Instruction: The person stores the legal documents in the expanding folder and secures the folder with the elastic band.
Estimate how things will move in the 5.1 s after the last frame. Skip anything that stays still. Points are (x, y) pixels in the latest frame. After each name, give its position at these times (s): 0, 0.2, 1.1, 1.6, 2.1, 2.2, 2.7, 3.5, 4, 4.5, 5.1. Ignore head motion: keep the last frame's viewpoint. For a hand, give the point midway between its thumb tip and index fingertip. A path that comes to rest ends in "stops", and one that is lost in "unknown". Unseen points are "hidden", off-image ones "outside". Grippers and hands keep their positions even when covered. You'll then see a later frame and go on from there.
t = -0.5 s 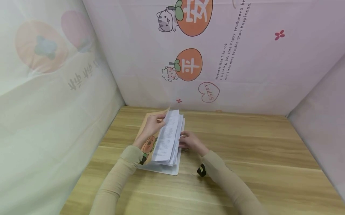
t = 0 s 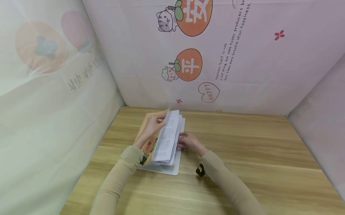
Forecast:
orange cartoon expanding folder: (160, 143) (160, 143) (159, 142) (160, 143) (161, 143) (161, 143) (163, 142) (179, 144) (181, 145) (181, 145) (184, 146)
left hand: (168, 118) (169, 119) (177, 126) (181, 132) (168, 136) (167, 137) (168, 138) (186, 143) (183, 139) (181, 139) (186, 141)
right hand: (181, 137) (182, 137) (196, 138) (198, 139) (199, 139) (198, 139) (197, 140) (206, 142) (206, 142) stops

